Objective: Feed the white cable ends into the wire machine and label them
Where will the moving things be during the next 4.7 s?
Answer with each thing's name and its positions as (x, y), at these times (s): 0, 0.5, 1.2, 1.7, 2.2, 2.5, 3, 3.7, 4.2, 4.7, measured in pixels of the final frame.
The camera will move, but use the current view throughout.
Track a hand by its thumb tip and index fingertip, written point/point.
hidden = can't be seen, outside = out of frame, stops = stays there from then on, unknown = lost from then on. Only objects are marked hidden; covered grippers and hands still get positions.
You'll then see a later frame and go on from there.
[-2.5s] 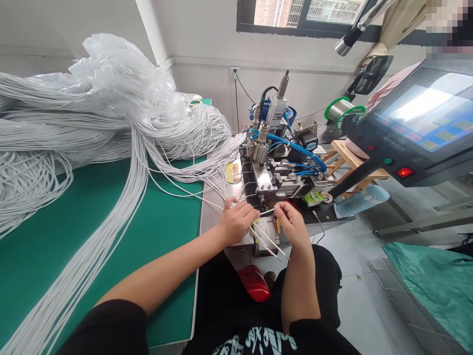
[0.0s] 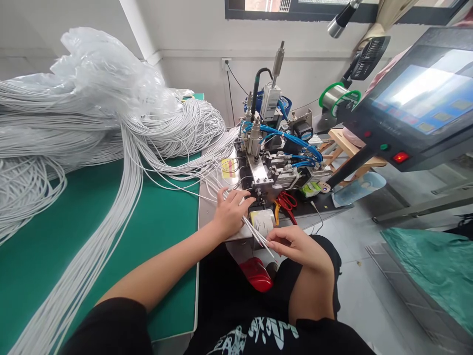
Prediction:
white cable: (260, 238) (266, 210) (262, 205) (262, 201) (261, 199) (262, 200) (256, 201) hidden hidden hidden
white cable: hidden hidden hidden hidden hidden hidden hidden (264, 224) (263, 206) (262, 203)
left hand: (244, 206)/(255, 200) (258, 213)/(258, 210) (254, 206)/(252, 209) (246, 204)/(256, 203) (243, 206)/(262, 201) (246, 206)/(263, 201) (244, 208)/(255, 201) (247, 208)/(259, 204) (255, 210)/(255, 208) (247, 205)/(258, 203)
right hand: (269, 244)/(269, 250) (277, 208)/(277, 213) (272, 198)/(271, 202) (271, 199)/(271, 204) (268, 199)/(271, 206) (267, 199)/(270, 207) (273, 201)/(273, 209) (279, 227)/(279, 234) (275, 201)/(270, 201) (272, 201)/(269, 202)

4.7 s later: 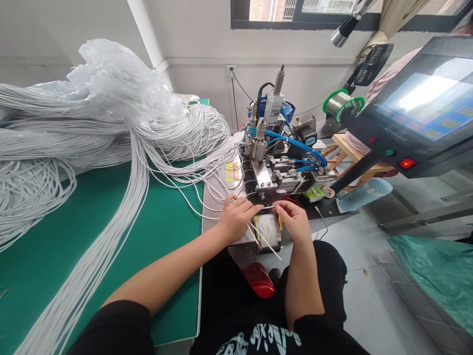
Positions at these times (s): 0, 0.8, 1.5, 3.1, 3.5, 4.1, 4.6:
white cable: hidden hidden hidden (272, 214) (263, 208) (265, 205) (265, 204)
left hand: (250, 209)/(261, 207) (246, 211)/(267, 205) (249, 211)/(258, 206) (261, 220)/(264, 216) (253, 208)/(251, 213) (247, 212)/(261, 206) (249, 211)/(266, 205)
right hand: (276, 206)/(272, 206) (270, 203)/(274, 210) (277, 206)/(277, 214) (286, 209)/(282, 207) (277, 205)/(271, 204) (272, 203)/(272, 207) (270, 204)/(273, 210)

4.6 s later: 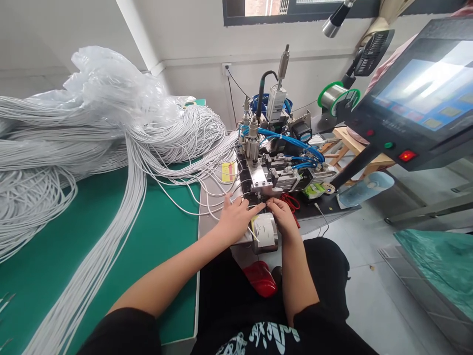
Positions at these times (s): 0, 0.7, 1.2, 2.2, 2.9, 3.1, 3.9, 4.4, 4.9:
white cable: (262, 203) (249, 198) hidden hidden hidden hidden hidden hidden hidden
white cable: hidden hidden (250, 223) (263, 207) (261, 203) (261, 203) (247, 193) hidden hidden
left hand: (245, 211)/(263, 204) (243, 211)/(253, 199) (246, 211)/(256, 203) (246, 211)/(258, 208) (245, 212)/(263, 204) (246, 212)/(264, 204) (246, 210)/(250, 196) stops
right hand: (267, 202)/(271, 209) (274, 210)/(275, 217) (257, 228)/(252, 226) (271, 206)/(270, 207) (268, 202)/(270, 209) (267, 202)/(270, 208) (276, 207)/(277, 215) (276, 211)/(276, 219) (247, 225)/(247, 230)

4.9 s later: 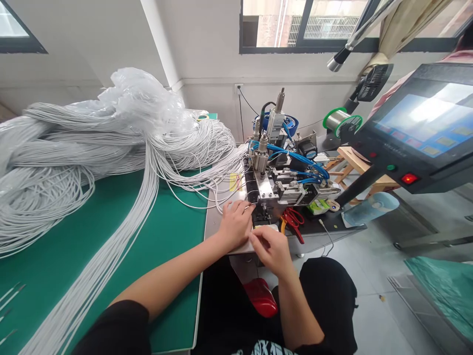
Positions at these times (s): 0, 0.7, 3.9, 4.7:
left hand: (249, 217)/(255, 206) (237, 178)/(231, 162) (205, 156)/(199, 145) (160, 180)/(152, 176)
right hand: (252, 235)/(252, 240) (250, 241)/(250, 247) (247, 241)/(247, 246) (245, 242)/(246, 246)

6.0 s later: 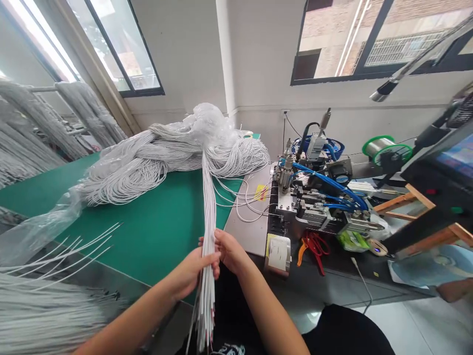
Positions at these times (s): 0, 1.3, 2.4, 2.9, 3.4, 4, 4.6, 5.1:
long bundle of white cables: (209, 222) (226, 203) stops
white cable: hidden hidden (277, 229) (279, 230) (278, 229) (279, 229) (272, 215) (272, 215)
white cable: hidden hidden hidden hidden hidden hidden (290, 251) (288, 236)
left hand: (222, 253)/(218, 261) (261, 228)/(270, 226) (260, 222)/(262, 228) (260, 225)/(268, 227) (259, 224)/(267, 227) (257, 227)/(265, 225) (261, 225)/(270, 229) (263, 229)/(273, 231)
right hand: (213, 230)/(205, 232) (279, 242)/(278, 246) (291, 227)/(289, 226) (288, 232)/(291, 234) (288, 228)/(291, 238) (291, 233)/(294, 243) (301, 259)/(302, 266) (305, 236)/(305, 239)

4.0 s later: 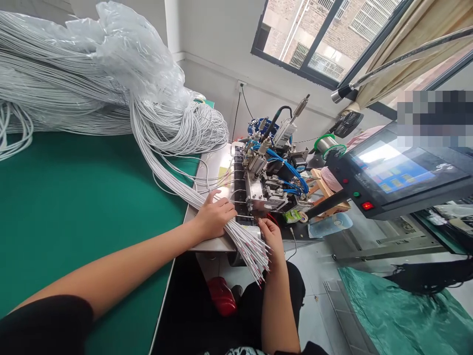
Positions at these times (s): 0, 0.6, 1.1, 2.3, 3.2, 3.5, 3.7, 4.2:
white cable: (247, 217) (238, 200) stops
white cable: hidden (262, 239) (260, 225) (253, 219) (246, 216) stops
left hand: (225, 218)/(234, 215) (232, 216)/(241, 220) (235, 221)/(245, 222) (233, 214)/(232, 219) (232, 217)/(236, 219) (231, 216)/(234, 218) (229, 216)/(233, 218) (226, 217)/(231, 219)
right hand: (259, 219)/(259, 227) (272, 245)/(270, 249) (275, 222)/(272, 224) (269, 216)/(265, 215) (256, 217)/(257, 218) (256, 215)/(257, 220) (255, 216)/(258, 223) (255, 215)/(258, 224)

